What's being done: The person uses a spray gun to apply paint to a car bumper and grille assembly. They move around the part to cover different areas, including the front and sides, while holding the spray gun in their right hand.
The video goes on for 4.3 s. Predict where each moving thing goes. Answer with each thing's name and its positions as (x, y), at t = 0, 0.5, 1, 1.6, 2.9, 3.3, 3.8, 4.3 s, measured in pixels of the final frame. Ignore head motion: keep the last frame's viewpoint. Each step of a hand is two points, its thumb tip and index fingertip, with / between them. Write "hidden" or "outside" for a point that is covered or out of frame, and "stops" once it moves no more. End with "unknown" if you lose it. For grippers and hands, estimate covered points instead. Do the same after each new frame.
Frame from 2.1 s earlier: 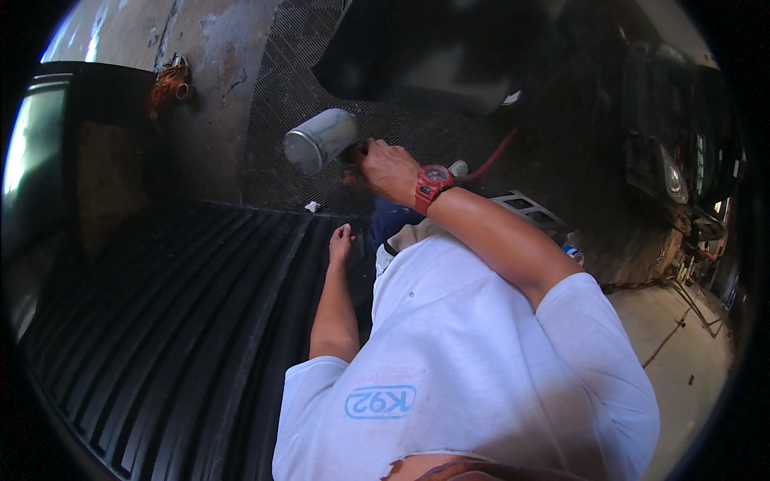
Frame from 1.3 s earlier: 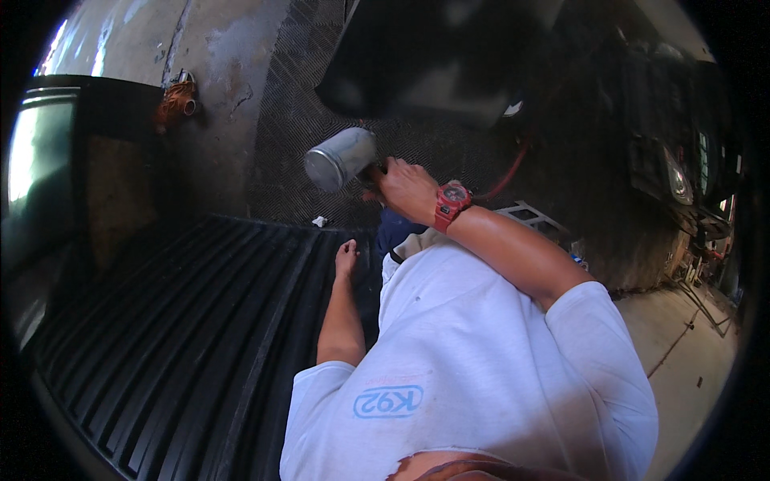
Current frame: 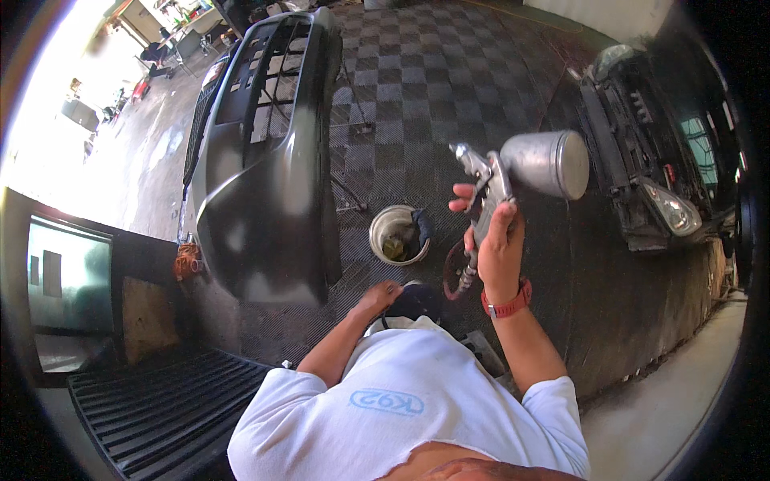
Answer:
silver spray gun with paint cup: (511, 172) (488, 1) outside outside outside outside outside (326, 3)
red air hose: (449, 274) (481, 204) (462, 174) (459, 125) (404, 37) (394, 46) (404, 47) (394, 112)
left hand: (404, 294)/(397, 287) (456, 217)/(448, 223) (426, 185)/(418, 189) (448, 159)/(441, 165) (408, 95)/(408, 100) (406, 93)/(411, 101) (407, 93)/(412, 105) (409, 120)/(422, 134)
right hand: (509, 199)/(480, 176) (494, 6)/(467, 19) outside/(431, 5) outside outside outside/(302, 5) outside outside/(333, 11)

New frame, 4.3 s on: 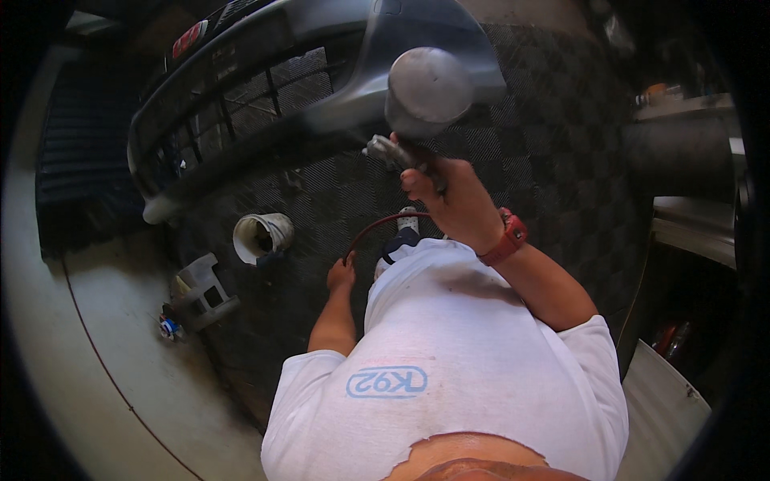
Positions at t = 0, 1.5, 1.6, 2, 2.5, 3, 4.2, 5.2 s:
silver spray gun with paint cup: (417, 123) (560, 66) (560, 72) (541, 102) (558, 84) (553, 63) (530, 16) outside
red air hose: (379, 222) (477, 209) (476, 213) (449, 224) (469, 215) (469, 221) (493, 168) (515, 118)
left hand: (353, 251)/(348, 263) (403, 240)/(392, 254) (404, 243)/(393, 259) (407, 274)/(394, 292) (428, 261)/(412, 280) (434, 270)/(420, 291) (460, 207)/(447, 225) (522, 158)/(525, 186)
right hand: (408, 172)/(402, 145) (556, 68)/(542, 81) (559, 78)/(542, 87) (546, 118)/(533, 131) (561, 90)/(541, 98) (561, 67)/(537, 81) (533, 17)/(522, 37) outside

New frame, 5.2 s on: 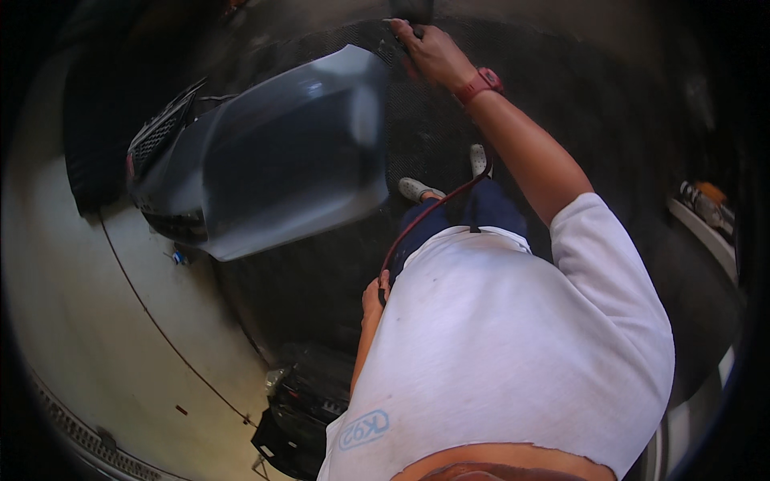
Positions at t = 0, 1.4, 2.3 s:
silver spray gun with paint cup: (407, 18) (364, 11) (337, 213)
red air hose: (427, 210) (439, 205) (376, 311)
left hand: (384, 271)/(386, 287) (409, 270)/(409, 288) (431, 290)/(426, 286)
right hand: (394, 26)/(408, 54) (357, 30)/(370, 33) (358, 239)/(337, 220)

